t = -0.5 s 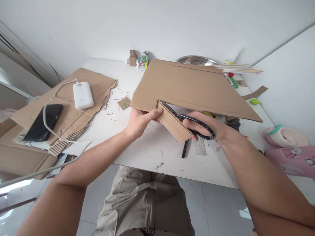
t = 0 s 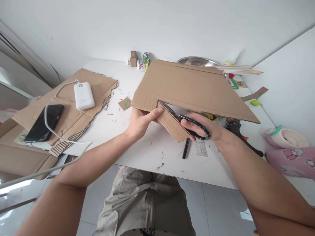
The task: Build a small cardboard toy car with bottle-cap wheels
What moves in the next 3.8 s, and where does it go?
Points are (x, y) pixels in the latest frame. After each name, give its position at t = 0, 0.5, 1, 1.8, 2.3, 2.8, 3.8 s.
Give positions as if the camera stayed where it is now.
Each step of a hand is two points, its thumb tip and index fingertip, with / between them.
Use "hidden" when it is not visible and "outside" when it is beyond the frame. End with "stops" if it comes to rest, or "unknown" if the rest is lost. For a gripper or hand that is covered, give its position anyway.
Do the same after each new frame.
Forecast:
large cardboard sheet: (190, 89) (191, 90) (191, 89) (193, 89) (193, 89) (192, 87) (49, 50)
black scissors: (183, 119) (184, 119) (183, 119) (184, 119) (175, 122) (169, 124) (180, 116)
small cardboard strip: (172, 123) (174, 123) (172, 123) (172, 127) (163, 130) (162, 131) (168, 118)
left hand: (167, 108)/(154, 104) (168, 109)/(157, 104) (168, 109)/(157, 106) (168, 112)/(156, 106) (164, 105)/(153, 105) (157, 97)/(146, 104) (34, 75)/(54, 91)
right hand: (179, 120)/(185, 131) (180, 122)/(190, 133) (180, 120)/(190, 133) (183, 121)/(191, 132) (169, 133)/(175, 135) (156, 140)/(162, 135) (162, 131)/(175, 128)

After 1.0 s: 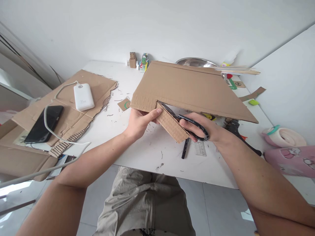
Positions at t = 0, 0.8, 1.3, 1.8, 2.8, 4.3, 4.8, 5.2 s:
large cardboard sheet: (188, 90) (190, 90) (191, 90) (190, 88) (50, 52) (74, 89) stops
black scissors: (181, 119) (183, 119) (174, 122) (168, 124) (179, 117) (195, 99) (186, 104) (180, 107)
small cardboard strip: (171, 123) (170, 127) (162, 130) (161, 131) (167, 119) (184, 99) (172, 104) (170, 109)
left hand: (167, 109)/(156, 107) (167, 112)/(155, 107) (163, 106)/(153, 106) (156, 97)/(145, 104) (34, 77)/(54, 92) (167, 89)/(165, 92) (174, 108)/(161, 109) (158, 94)/(154, 104)
right hand: (178, 120)/(189, 133) (181, 121)/(190, 132) (168, 133)/(174, 136) (154, 140)/(161, 135) (161, 131)/(174, 128) (173, 107)/(185, 111) (165, 114)/(179, 115) (163, 120)/(177, 121)

